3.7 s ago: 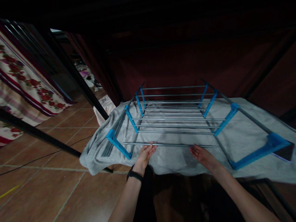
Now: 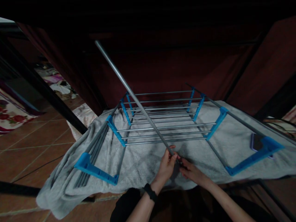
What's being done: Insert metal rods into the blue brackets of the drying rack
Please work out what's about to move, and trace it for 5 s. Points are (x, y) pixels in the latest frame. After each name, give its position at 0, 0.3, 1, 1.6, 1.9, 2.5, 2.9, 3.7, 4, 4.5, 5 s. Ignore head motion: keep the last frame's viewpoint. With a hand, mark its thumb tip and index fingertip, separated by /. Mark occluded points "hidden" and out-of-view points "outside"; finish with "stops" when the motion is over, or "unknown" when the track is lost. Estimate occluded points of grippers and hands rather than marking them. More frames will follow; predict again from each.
silver metal rod: (144, 113) (146, 109) (173, 124) (163, 147) (165, 150) (178, 153) (181, 153) (181, 153) (179, 153) (174, 150) (170, 150)
left hand: (176, 154)/(175, 148) (164, 149)/(163, 143) (145, 153)/(146, 151) (138, 157)/(142, 154) (138, 158)/(144, 154) (141, 160)/(145, 160) (140, 160)/(145, 161) (142, 160)/(145, 161) (138, 160)/(140, 158) (134, 155)/(133, 153) (129, 152)/(129, 152)

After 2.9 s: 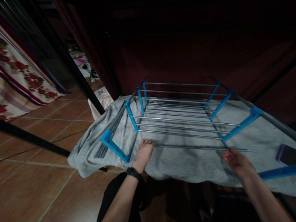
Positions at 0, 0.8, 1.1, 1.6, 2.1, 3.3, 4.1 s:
silver metal rod: (192, 147) (192, 148) (190, 147) (185, 144) (181, 143) (178, 142) (177, 141)
left hand: (151, 146)/(154, 148) (152, 146)/(155, 148) (148, 145)/(151, 145) (145, 141)/(145, 138) (141, 137)/(141, 137) (138, 140)/(138, 136) (139, 137)/(139, 135)
right hand: (229, 152)/(231, 151) (230, 154)/(232, 151) (230, 153)/(232, 151) (229, 150)/(232, 150) (228, 148)/(231, 149) (227, 148)/(229, 148) (225, 148)/(227, 146)

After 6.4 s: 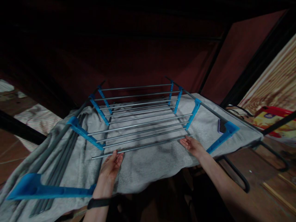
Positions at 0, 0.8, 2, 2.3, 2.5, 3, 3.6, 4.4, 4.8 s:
silver metal rod: (144, 146) (148, 147) (136, 151) (132, 151) (135, 150) (140, 148) (140, 148) (148, 146) (150, 146)
left hand: (117, 154)/(117, 152) (129, 152)/(126, 152) (137, 153)/(135, 150) (138, 152)/(136, 150) (139, 152)/(137, 149) (132, 151)/(131, 149) (132, 151)/(132, 149) (104, 157)/(105, 154) (100, 157)/(100, 156)
right hand: (185, 138)/(187, 137) (188, 141)/(189, 138) (180, 143)/(181, 139) (176, 143)/(179, 141) (173, 144)/(176, 142) (176, 140)/(179, 140) (177, 141)/(178, 140) (188, 139)/(188, 137) (192, 138)/(192, 137)

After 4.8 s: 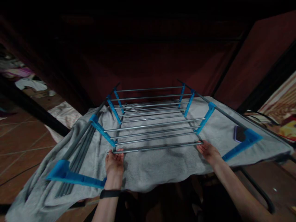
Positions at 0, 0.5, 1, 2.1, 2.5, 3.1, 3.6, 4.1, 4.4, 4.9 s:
silver metal rod: (159, 147) (164, 148) (162, 148) (161, 148) (159, 149) (156, 149) (157, 149) (162, 148) (161, 148) (154, 143)
left hand: (112, 153)/(113, 151) (111, 154)/(113, 151) (119, 151)/(121, 151) (145, 151)/(143, 149) (145, 151)/(144, 151) (147, 151)/(146, 150) (147, 150)/(145, 151) (139, 148)/(139, 149) (138, 146)/(138, 147) (142, 142)/(142, 140)
right hand: (203, 143)/(203, 142) (205, 145)/(206, 143) (205, 145)/(206, 143) (192, 145)/(192, 144) (190, 146)/(191, 144) (192, 146)/(193, 144) (197, 144)/(198, 143) unknown

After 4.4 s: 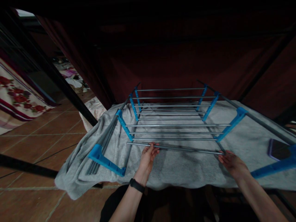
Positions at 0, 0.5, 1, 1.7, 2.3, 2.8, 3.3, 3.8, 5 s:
silver metal rod: (176, 149) (170, 143) (146, 125) (192, 96) (172, 146) (169, 149) (173, 149) (185, 150) (182, 149)
left hand: (154, 143)/(154, 144) (160, 139)/(160, 138) (176, 142)/(171, 135) (160, 147)/(161, 142) (146, 152)/(154, 148) (145, 151)/(149, 149) (136, 151)/(138, 150) (136, 148)/(135, 145) (144, 147)/(143, 147)
right hand: (224, 156)/(228, 153) (222, 157)/(224, 154) (195, 157)/(195, 157) (198, 149)/(197, 146) (208, 145)/(209, 143) (220, 145)/(223, 146) (226, 149)/(227, 148) (229, 153)/(230, 152) (225, 152)/(226, 151)

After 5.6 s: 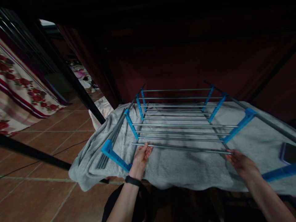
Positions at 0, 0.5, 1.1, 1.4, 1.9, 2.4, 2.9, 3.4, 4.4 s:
silver metal rod: (181, 149) (178, 149) (175, 148) (173, 147) (171, 148) (176, 147) (188, 148) (185, 149) (181, 149)
left hand: (148, 144)/(147, 145) (157, 148)/(154, 147) (161, 149)/(159, 147) (162, 149)/(161, 147) (167, 150)/(166, 147) (158, 146)/(158, 144) (141, 143)/(143, 142) (136, 144)/(139, 142) (155, 144)/(154, 146)
right hand: (232, 155)/(235, 153) (229, 154)/(231, 152) (226, 151)/(227, 151) (220, 150)/(223, 150) (207, 149)/(210, 150) (212, 150)/(214, 150) (225, 155)/(225, 152) (233, 156)/(237, 153) (231, 154)/(233, 155)

